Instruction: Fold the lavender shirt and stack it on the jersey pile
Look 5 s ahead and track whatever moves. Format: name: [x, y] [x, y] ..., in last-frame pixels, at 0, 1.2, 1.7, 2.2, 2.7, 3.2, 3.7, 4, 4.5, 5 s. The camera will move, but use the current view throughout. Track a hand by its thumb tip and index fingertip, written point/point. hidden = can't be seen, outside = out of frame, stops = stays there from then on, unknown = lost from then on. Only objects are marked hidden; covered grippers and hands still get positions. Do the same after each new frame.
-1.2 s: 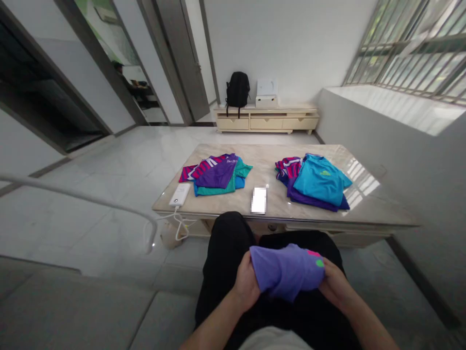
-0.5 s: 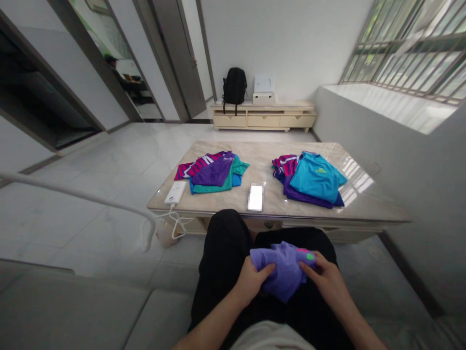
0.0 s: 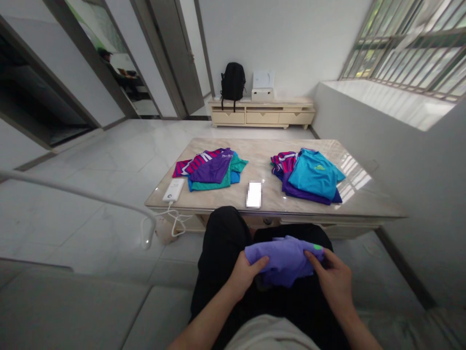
lavender shirt: [284, 261] [287, 247] [319, 175] [339, 130] [314, 165] [315, 166] [313, 166] [313, 166] [313, 166] [313, 170]
purple jersey with pink stripes: [208, 166] [208, 166] [208, 166] [208, 166] [208, 166] [208, 166] [209, 165] [209, 163] [207, 171] [213, 195]
left hand: [267, 254]/[265, 249] [300, 275]/[302, 272] [281, 299]/[286, 289] [227, 232]/[234, 228] [226, 229]/[233, 227] [225, 190]/[224, 184] [221, 190]/[216, 183] [218, 187]/[214, 178] [213, 189]/[210, 180] [219, 222]/[224, 212]

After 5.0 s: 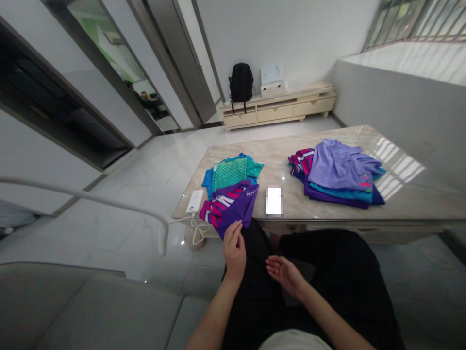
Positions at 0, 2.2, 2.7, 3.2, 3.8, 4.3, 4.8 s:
purple jersey with pink stripes: [231, 206] [247, 281] [258, 279] [258, 276] [258, 283] [252, 282] [268, 308]
left hand: [239, 234]/[244, 224] [278, 258]/[281, 257] [280, 255]/[288, 258] [281, 249]/[286, 253] [279, 252]/[279, 248] [279, 271]/[286, 268] [250, 276]/[259, 276]

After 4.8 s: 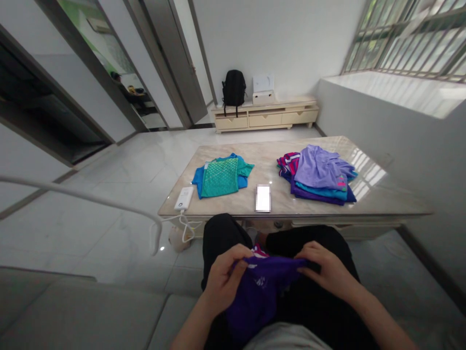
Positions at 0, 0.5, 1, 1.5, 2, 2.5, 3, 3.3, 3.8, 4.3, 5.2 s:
purple jersey with pink stripes: [258, 288] [290, 260] [294, 260] [293, 262] [293, 267] [295, 267] [289, 264] [292, 263] [290, 265] [290, 263] [289, 260]
left hand: [243, 260]/[251, 259] [244, 241]/[246, 239] [254, 252]/[255, 252] [247, 248]/[248, 247] [255, 259]/[260, 258] [260, 263]/[256, 261] [247, 260]/[252, 249] [244, 252]/[248, 248] [242, 250]/[248, 243] [243, 246]/[248, 235] [238, 240]/[242, 233]
right hand: [300, 266]/[296, 261] [345, 254]/[345, 250] [346, 247]/[343, 243] [338, 245]/[335, 240] [337, 247]/[324, 240] [333, 240]/[327, 237] [326, 247]/[325, 242] [334, 240]/[327, 232] [326, 248]/[322, 244] [329, 242]/[328, 239] [332, 243]/[331, 241]

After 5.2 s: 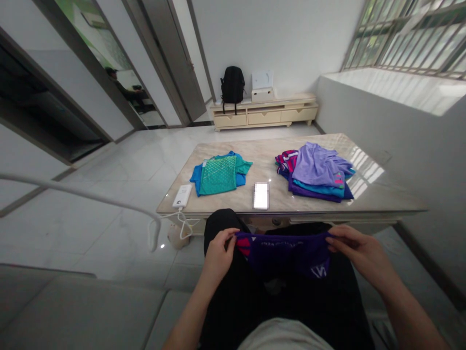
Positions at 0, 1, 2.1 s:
purple jersey with pink stripes: [285, 256] [294, 296] [294, 289]
left hand: [235, 236]/[239, 230] [294, 265]/[299, 267] [284, 262]/[289, 262]
right hand: [328, 240]/[326, 238] [295, 272]/[298, 269] [292, 267]/[284, 244]

